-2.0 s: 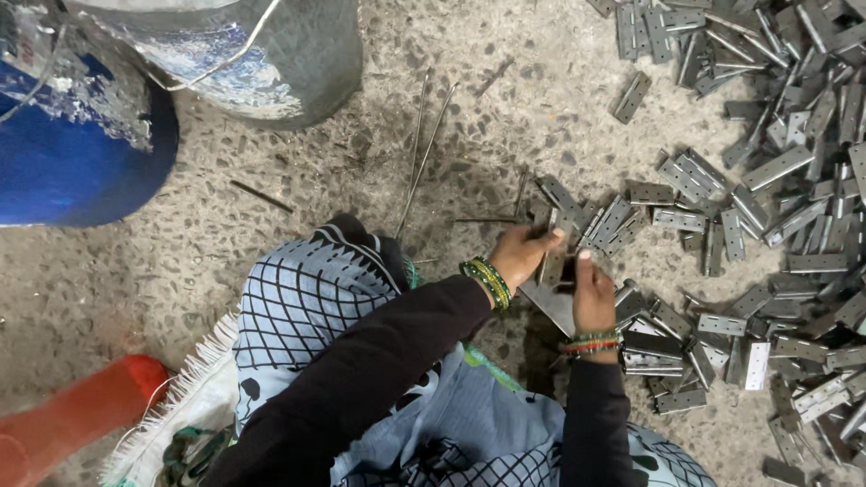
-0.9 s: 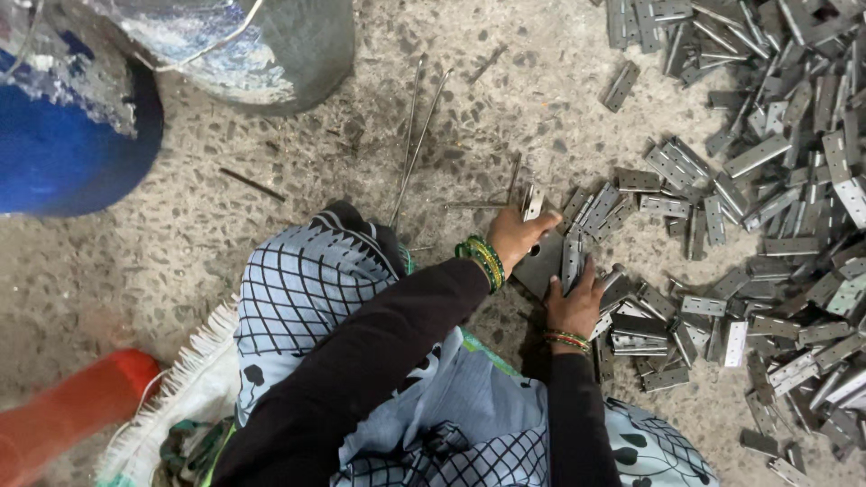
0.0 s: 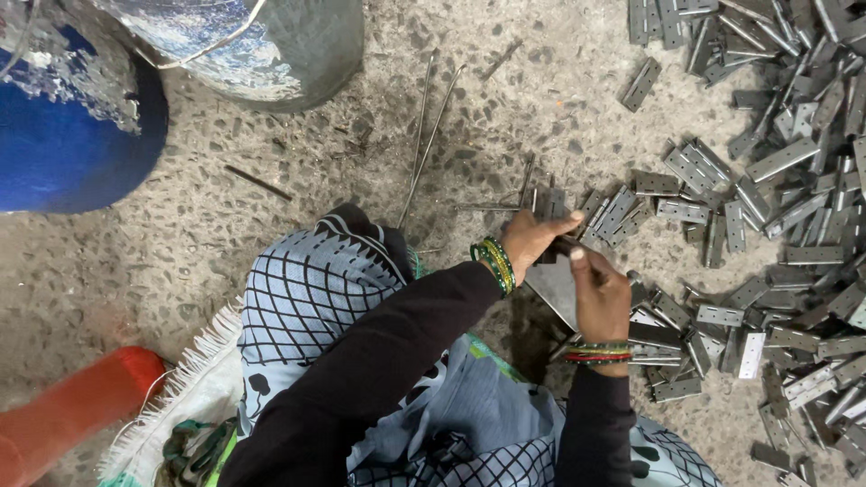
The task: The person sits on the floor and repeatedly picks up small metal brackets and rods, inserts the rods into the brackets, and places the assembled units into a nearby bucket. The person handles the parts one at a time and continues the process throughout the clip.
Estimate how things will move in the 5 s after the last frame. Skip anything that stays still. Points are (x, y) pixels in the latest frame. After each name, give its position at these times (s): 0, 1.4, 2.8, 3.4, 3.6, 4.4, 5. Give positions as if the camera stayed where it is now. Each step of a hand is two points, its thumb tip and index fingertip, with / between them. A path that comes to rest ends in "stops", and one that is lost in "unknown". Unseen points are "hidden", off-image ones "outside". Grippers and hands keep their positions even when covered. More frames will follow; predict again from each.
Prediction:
stack of metal hinges: (544, 210) (544, 224) (543, 220) (527, 199) (524, 197) (518, 197) (529, 217)
steel hinge: (614, 212) (582, 267) (591, 252) hidden hidden hidden hidden
steel hinge: (631, 223) (631, 223) (631, 223) (631, 223) (617, 208) (623, 217) (614, 273)
left hand: (575, 217)/(565, 227) (575, 246)/(541, 251) (572, 226)/(549, 240) (552, 210)/(545, 211) (553, 205)/(542, 203) (544, 204)/(535, 206) (552, 224)/(542, 227)
right hand: (589, 249)/(588, 249) (572, 280)/(581, 269) (605, 265)/(597, 262) (586, 222)/(613, 235) (597, 214)/(613, 220) (611, 232)/(642, 238) (615, 273)/(590, 280)

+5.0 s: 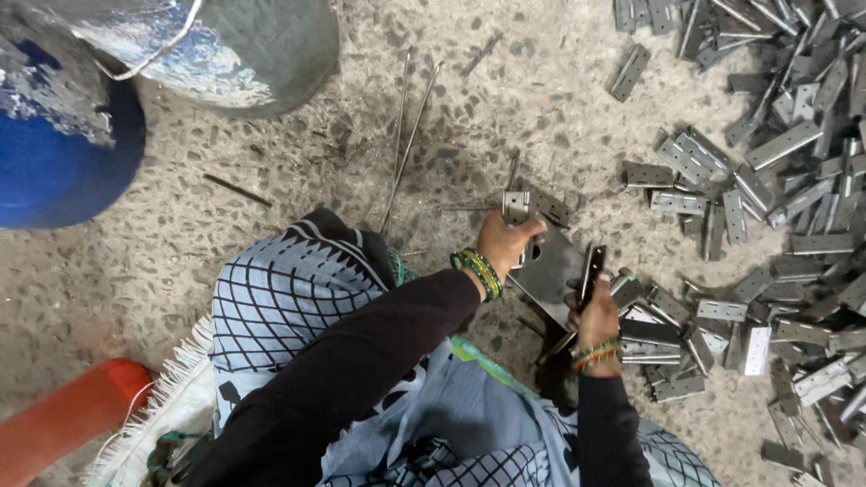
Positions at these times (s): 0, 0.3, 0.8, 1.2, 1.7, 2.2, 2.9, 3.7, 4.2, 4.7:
stack of metal hinges: (517, 214) (520, 231) (499, 223) (501, 196) (509, 194) (513, 232) (524, 240) (528, 241) (518, 239) (496, 215)
steel hinge: (593, 273) (578, 268) (582, 255) hidden hidden hidden hidden hidden hidden hidden
steel hinge: (545, 204) (545, 204) (545, 204) (547, 213) (680, 237) (572, 280) (551, 271) (556, 266) (550, 257) (562, 277)
left hand: (541, 220)/(532, 224) (546, 239)/(530, 248) (541, 233)/(528, 234) (537, 203)/(529, 207) (537, 199)/(506, 216) (544, 243)/(509, 248) (552, 255)/(539, 249) (558, 256)/(549, 247) (546, 250)/(529, 248) (527, 214)/(487, 225)
right hand: (609, 269)/(585, 276) (594, 279)/(582, 285) (555, 265)/(549, 249) (541, 220)/(553, 198) (655, 251)/(690, 230) (558, 288)/(580, 276) (548, 282)/(554, 269) (564, 271)/(572, 258) (556, 268)/(561, 253) (583, 277)/(608, 258)

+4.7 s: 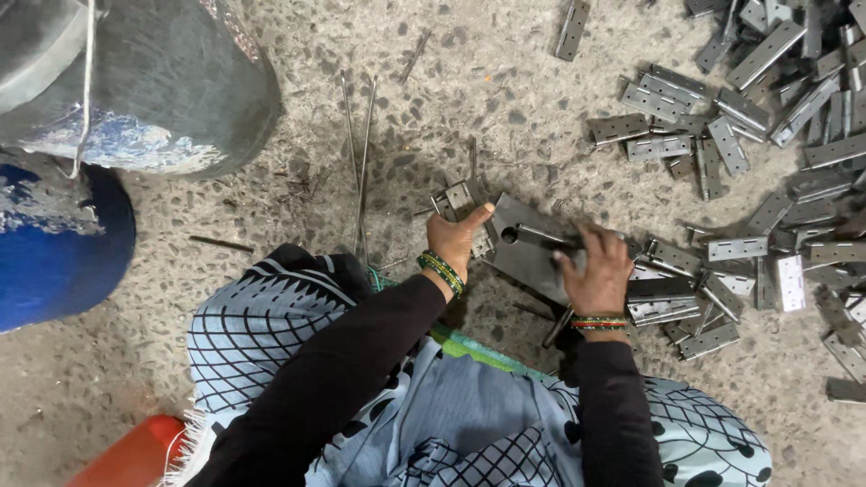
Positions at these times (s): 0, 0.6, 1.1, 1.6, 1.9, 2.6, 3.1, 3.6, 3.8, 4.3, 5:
stack of metal hinges: (460, 214) (454, 201) (448, 195) (454, 192) (455, 192) (467, 198) (481, 209) (511, 239) (537, 240) (544, 266) (546, 268)
long steel bolt used as a hammer: (571, 311) (575, 301) (554, 336) (732, 300) (514, 301) (568, 280) (568, 279) (568, 279) (578, 281) (651, 259) (713, 271)
steel hinge: (544, 238) (544, 238) (544, 238) (544, 238) (544, 238) (544, 238) (533, 272) hidden hidden hidden hidden
left hand: (489, 207)/(455, 225) (483, 198)/(460, 204) (478, 191)/(463, 188) (480, 195)/(466, 194) (482, 193)/(466, 190) (496, 199)/(482, 208) (508, 209)/(485, 215) (536, 248)/(533, 236) (555, 272)/(551, 236) (552, 288)/(562, 256) (542, 285)/(555, 255)
right hand: (561, 258)/(581, 233) (574, 293)/(582, 301) (598, 295)/(618, 289) (707, 332)/(664, 313) (534, 307)/(512, 332) (572, 295)/(600, 282) (545, 277)/(578, 269) (576, 267)/(591, 263) (560, 316)/(590, 314) (683, 299)/(649, 303) (653, 347)/(628, 335)

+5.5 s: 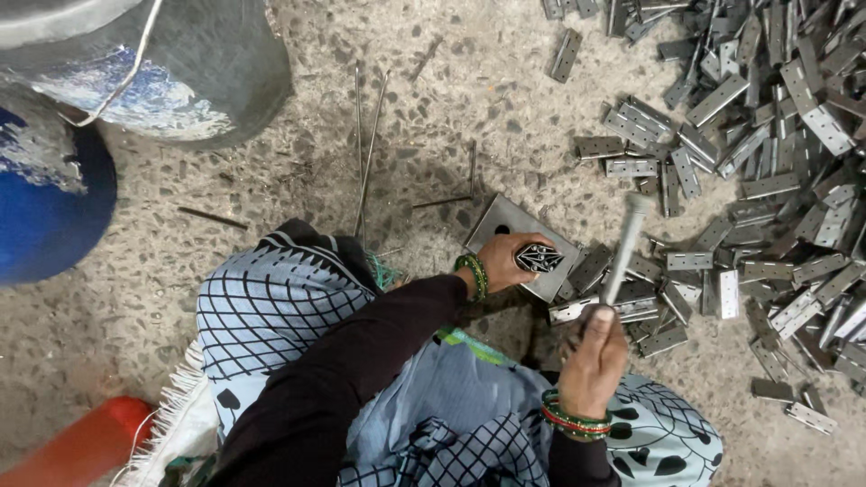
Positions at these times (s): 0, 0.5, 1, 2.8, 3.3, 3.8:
stack of metal hinges: (537, 257) (538, 253) (538, 253) (428, 65) hidden hidden
long steel bolt used as a hammer: (621, 260) (642, 257) (641, 262) (558, 250) (548, 280) (548, 280)
steel hinge: (689, 260) (689, 260) (689, 260) (689, 260) (689, 260) (672, 282)
left hand: (534, 275)/(550, 247) (532, 275)/(549, 247) (532, 274)/(550, 247) (405, 115)/(416, 67) unknown
right hand: (601, 315)/(578, 325) (607, 322)/(582, 324) (599, 323)/(584, 309) (551, 279)/(567, 285) (639, 295)/(660, 276) (661, 271)/(664, 271)

